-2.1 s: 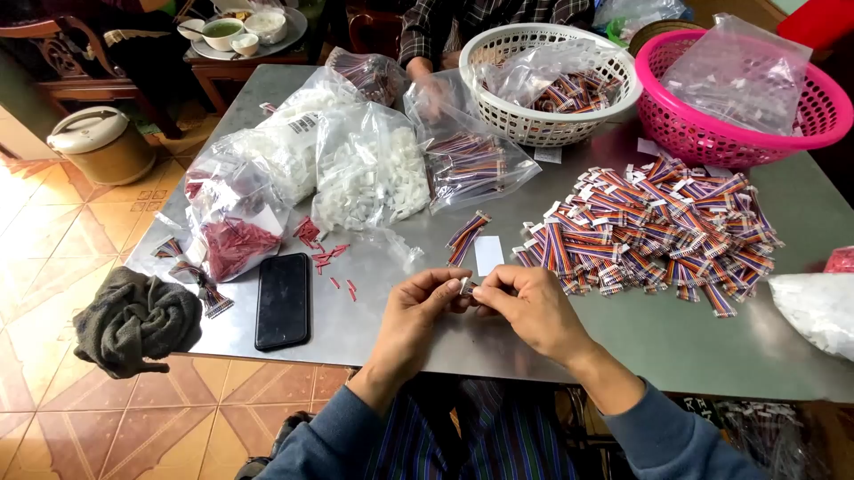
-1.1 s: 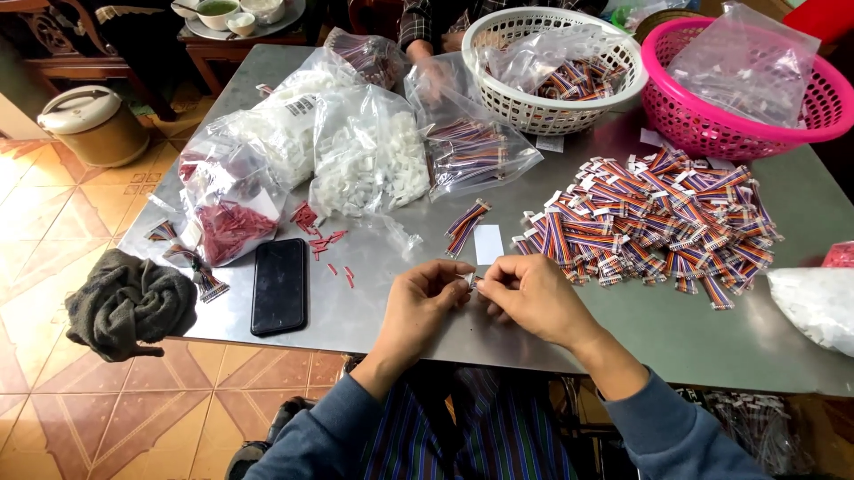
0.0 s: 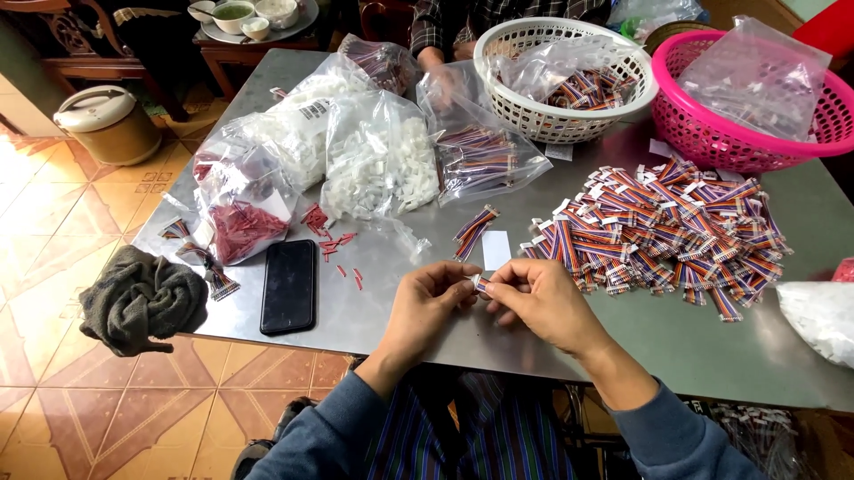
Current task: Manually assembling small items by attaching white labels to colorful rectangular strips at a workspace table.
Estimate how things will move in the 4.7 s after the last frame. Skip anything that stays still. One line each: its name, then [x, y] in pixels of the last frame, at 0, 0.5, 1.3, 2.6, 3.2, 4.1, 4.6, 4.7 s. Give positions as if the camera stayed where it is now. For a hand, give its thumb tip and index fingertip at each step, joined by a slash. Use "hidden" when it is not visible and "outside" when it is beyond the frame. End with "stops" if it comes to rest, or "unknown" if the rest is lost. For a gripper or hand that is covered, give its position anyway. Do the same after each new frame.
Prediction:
multicolored ribbon cable: [482, 285] [482, 284] [482, 285] [471, 289] [470, 299] [472, 222] [463, 228] [463, 229]
left hand: [471, 288]/[476, 274] [469, 288]/[473, 273] [471, 289]/[477, 275] [465, 268]/[474, 282] [469, 273]/[469, 290] [498, 300]/[480, 267] [502, 309]/[493, 280] [502, 312]/[495, 282]
right hand: [484, 290]/[485, 297] [490, 286]/[485, 292] [489, 287]/[483, 293] [471, 280]/[463, 296] [465, 295]/[464, 305] [490, 217]/[476, 205] [472, 218]/[490, 220] [468, 228]/[477, 221]

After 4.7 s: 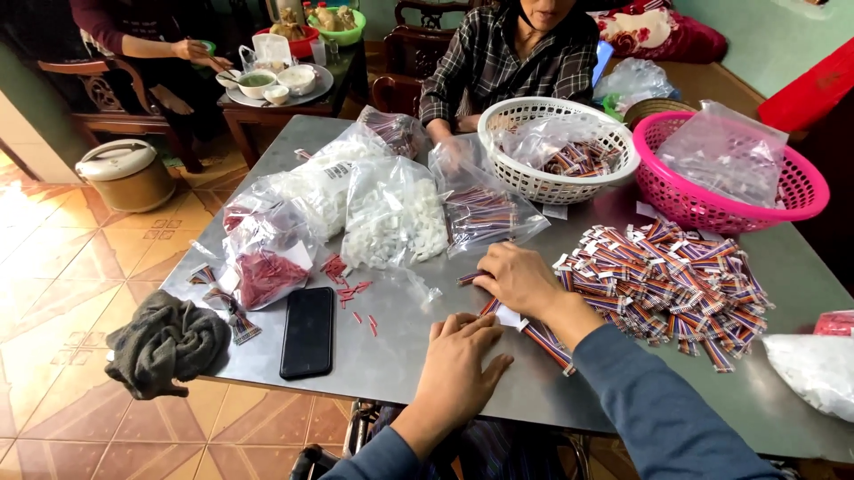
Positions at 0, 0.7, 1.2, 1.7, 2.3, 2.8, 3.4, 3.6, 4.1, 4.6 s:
multicolored ribbon cable: [470, 280] [502, 318] [503, 321] [510, 340] [500, 373] [505, 379] [514, 382] [517, 384] [521, 387] [487, 339]
left hand: [511, 359]/[503, 330] [497, 337]/[500, 344] [503, 343]/[502, 356] [507, 358]/[507, 366] [493, 333]/[491, 340] [496, 339]/[489, 345] [503, 343]/[492, 346] [504, 343]/[497, 344] [509, 346]/[500, 352] [479, 329]/[475, 345]
right hand: [475, 279]/[483, 273] [508, 316]/[499, 319] [492, 337]/[494, 340] [500, 327]/[511, 343] [482, 350]/[493, 362] [486, 350]/[499, 365] [490, 355]/[494, 364] [491, 355]/[505, 367] [494, 367]/[504, 374] [484, 338]/[484, 353]

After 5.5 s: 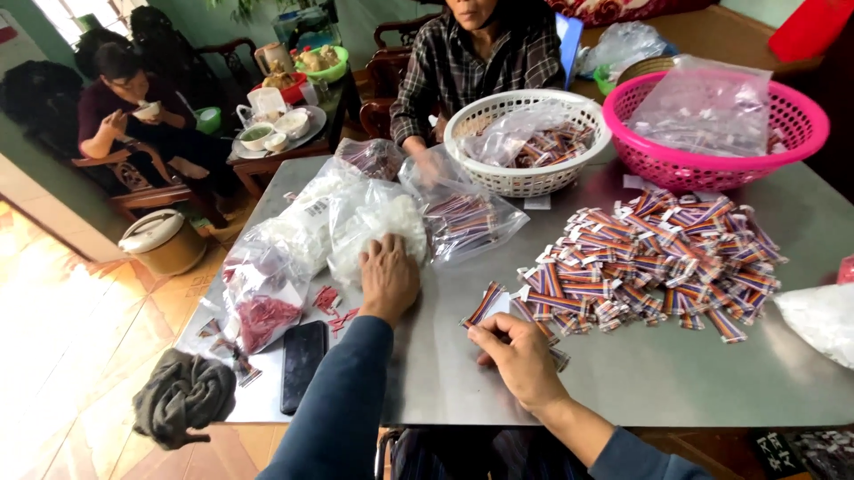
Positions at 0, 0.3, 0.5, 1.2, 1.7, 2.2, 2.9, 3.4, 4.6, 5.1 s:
handful of white connectors: [390, 243] [394, 260] [404, 276] [418, 280] [413, 305] stops
left hand: [408, 259]/[402, 248] [415, 275]/[411, 271] [423, 301]/[423, 296] [449, 313]/[453, 313] [443, 343]/[446, 336] [446, 332]/[453, 324] [449, 332]/[457, 323] [451, 335]/[459, 326] [454, 335]/[462, 329] [456, 338]/[464, 331]
right hand: [472, 330]/[474, 344] [472, 330]/[474, 345] [469, 323]/[472, 337] [474, 319]/[476, 328] [477, 324]/[481, 337] [462, 335]/[467, 348] [462, 341]/[468, 353] [462, 340]/[466, 353] [466, 340]/[466, 352] [469, 345]/[476, 366]

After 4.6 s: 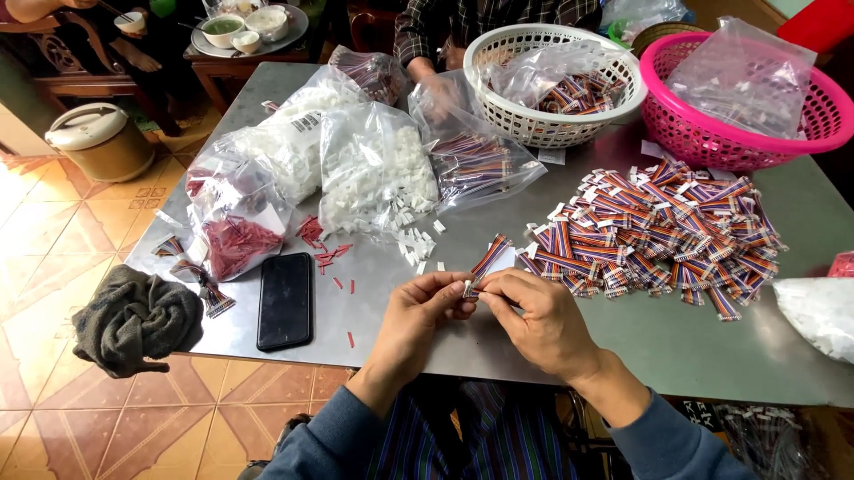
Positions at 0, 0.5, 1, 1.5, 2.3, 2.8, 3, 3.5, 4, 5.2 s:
multicolored ribbon cable: [480, 292] [482, 297] [483, 282] [475, 294] [480, 296] [475, 297] [478, 297] [475, 300] [499, 293] [493, 298]
left hand: [464, 283]/[471, 277] [466, 287]/[474, 280] [459, 291]/[466, 278] [473, 289]/[472, 288] [471, 292]/[473, 297] [473, 294]/[465, 300] [473, 291]/[473, 294] [471, 289]/[467, 302] [508, 324]/[509, 329] [492, 321]/[488, 334]
right hand: [484, 289]/[483, 303] [484, 296]/[489, 318] [483, 284]/[481, 299] [467, 294]/[466, 303] [469, 302]/[468, 311] [466, 306]/[464, 312] [471, 304]/[470, 312] [466, 308]/[468, 322] [491, 283]/[490, 281] [486, 292]/[496, 295]

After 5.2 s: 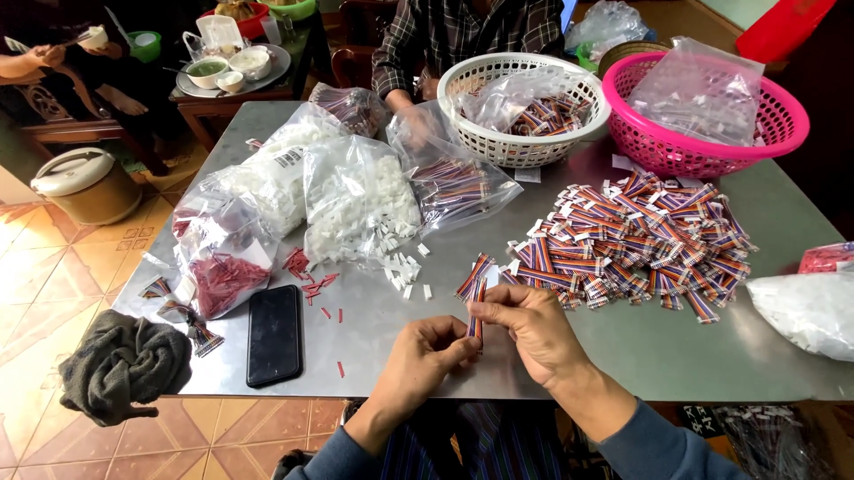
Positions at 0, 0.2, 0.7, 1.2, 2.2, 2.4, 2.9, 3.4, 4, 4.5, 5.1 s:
multicolored ribbon cable: [476, 315] [472, 314] [478, 319] [468, 348] [484, 368] [482, 363] [485, 360] [458, 320] [473, 300] [471, 298] [462, 304]
left hand: [477, 338]/[474, 351] [478, 335]/[469, 352] [481, 345]/[476, 360] [463, 318]/[457, 316] [469, 326]/[463, 331] [462, 318]/[452, 329] [463, 319]/[459, 321] [455, 310]/[450, 326] [464, 326]/[448, 299] [444, 310]/[455, 308] [459, 311]/[452, 305]
right hand: [470, 310]/[479, 312] [462, 312]/[465, 319] [469, 308]/[475, 315] [453, 325]/[458, 337] [455, 344]/[477, 353] [455, 335]/[473, 348] [455, 332]/[473, 347] [455, 328]/[458, 337] [472, 293]/[473, 310] [471, 299]/[475, 315] [466, 300]/[472, 321]

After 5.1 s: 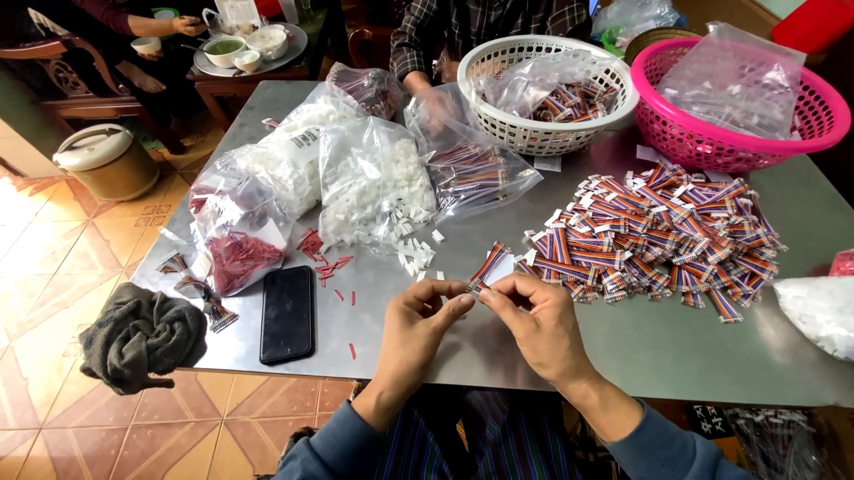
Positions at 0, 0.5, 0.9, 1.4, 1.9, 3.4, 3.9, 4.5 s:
left hand: [473, 299]/[465, 293] [474, 291]/[471, 295] [475, 290]/[477, 302] [465, 310]/[465, 307] [457, 288]/[464, 281] [472, 307]/[474, 291] [466, 306]/[472, 291] [466, 306]/[472, 294]
right hand: [481, 289]/[486, 310] [474, 296]/[478, 317] [473, 303]/[477, 321] [487, 293]/[490, 306] [477, 297]/[482, 311] [481, 315]/[488, 325] [485, 305]/[485, 321] [484, 308]/[483, 321]

